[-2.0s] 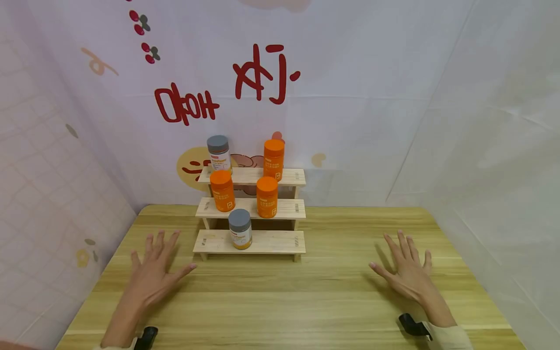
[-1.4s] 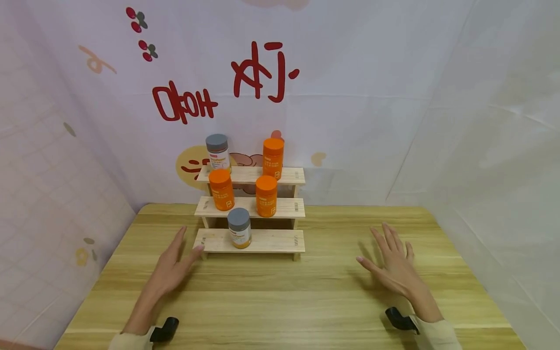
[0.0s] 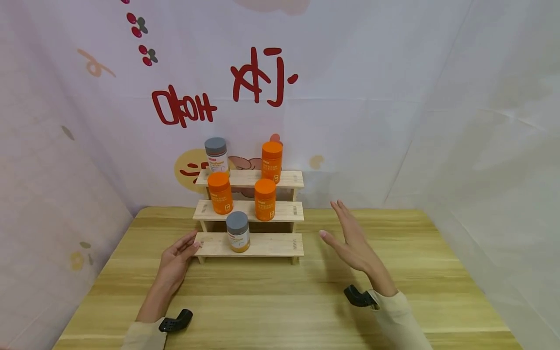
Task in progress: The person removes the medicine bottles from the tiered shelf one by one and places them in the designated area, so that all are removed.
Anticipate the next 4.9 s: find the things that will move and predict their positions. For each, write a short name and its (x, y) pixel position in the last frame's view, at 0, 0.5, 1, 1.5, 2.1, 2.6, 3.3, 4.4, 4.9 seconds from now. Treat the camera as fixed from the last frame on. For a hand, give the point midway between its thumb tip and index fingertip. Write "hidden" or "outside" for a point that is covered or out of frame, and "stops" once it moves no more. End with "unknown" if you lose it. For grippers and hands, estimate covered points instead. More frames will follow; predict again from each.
orange medicine bottle: (272, 161) (272, 161) (272, 161) (272, 161) (272, 161) (272, 161) (272, 162) (291, 173) (301, 182)
right hand: (327, 218) (313, 205) (301, 194) (292, 178) (286, 164) (273, 156) (270, 156) (290, 168) (303, 178)

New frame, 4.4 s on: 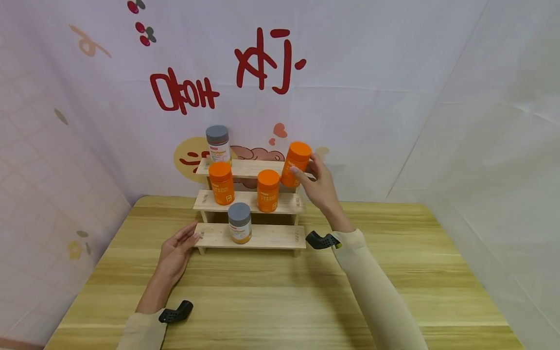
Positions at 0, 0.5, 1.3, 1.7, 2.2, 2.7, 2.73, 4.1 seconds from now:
orange medicine bottle: (296, 164) (306, 174) (323, 192) (329, 200) (336, 207) (341, 212) stops
right hand: (295, 159) (307, 170) (324, 188) (330, 196) (338, 203) (342, 209) (342, 209) (349, 201)

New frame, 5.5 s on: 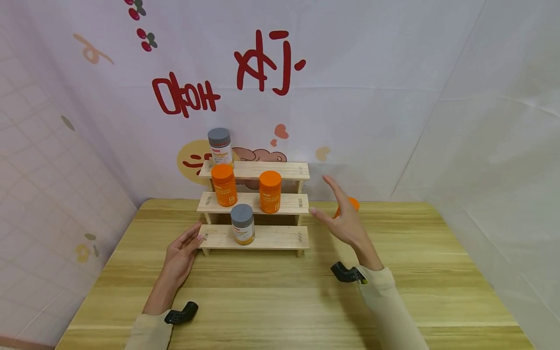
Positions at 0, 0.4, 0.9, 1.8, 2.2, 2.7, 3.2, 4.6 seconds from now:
gray-capped medicine bottle with white label: (220, 148) (220, 148) (220, 148) (220, 148) (220, 148) (220, 148) (220, 148) (228, 138)
right hand: (316, 193) (301, 181) (283, 166) (254, 145) (237, 141) (220, 143) (216, 148) (224, 135)

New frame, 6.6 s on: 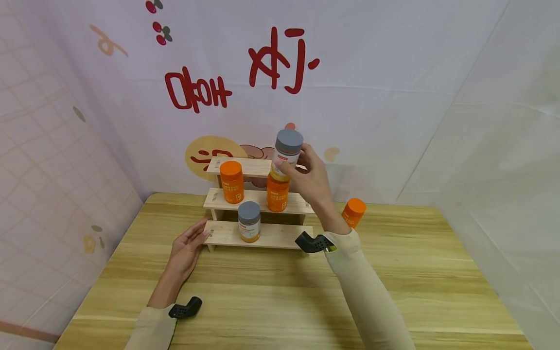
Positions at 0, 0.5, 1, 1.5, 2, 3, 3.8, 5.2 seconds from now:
gray-capped medicine bottle with white label: (286, 155) (297, 165) (311, 173) (325, 184) (342, 193) (375, 198) (390, 201) (377, 218)
right hand: (281, 152) (291, 162) (305, 171) (321, 180) (339, 190) (372, 197) (388, 197) (379, 215)

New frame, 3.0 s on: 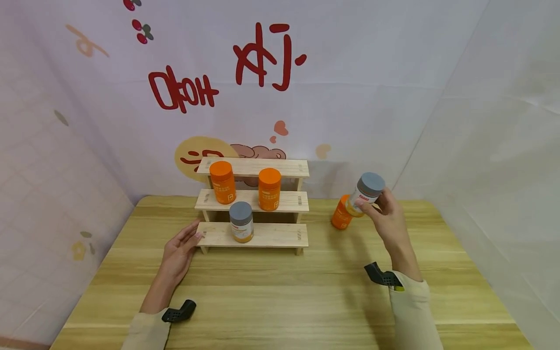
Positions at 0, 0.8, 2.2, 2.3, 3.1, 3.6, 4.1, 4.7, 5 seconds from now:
gray-capped medicine bottle with white label: (365, 194) (381, 197) (369, 214) stops
right hand: (364, 193) (380, 193) (372, 210) (371, 210) (375, 207) (379, 196) (371, 192) (348, 195) (334, 198)

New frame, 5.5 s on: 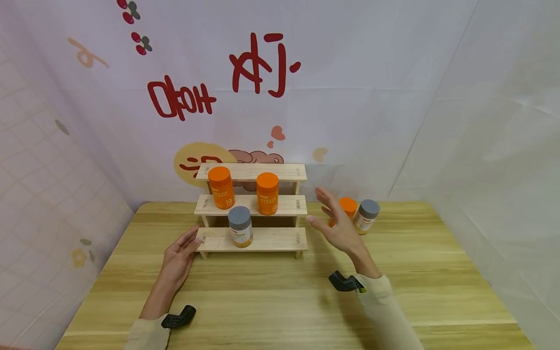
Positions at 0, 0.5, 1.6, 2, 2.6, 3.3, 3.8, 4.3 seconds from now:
orange medicine bottle: (267, 193) (267, 193) (268, 194) (270, 193) (288, 199) (311, 204) (327, 209) (339, 218)
right hand: (311, 204) (293, 196) (262, 191) (265, 190) (282, 196) (307, 203) (324, 209) (335, 218)

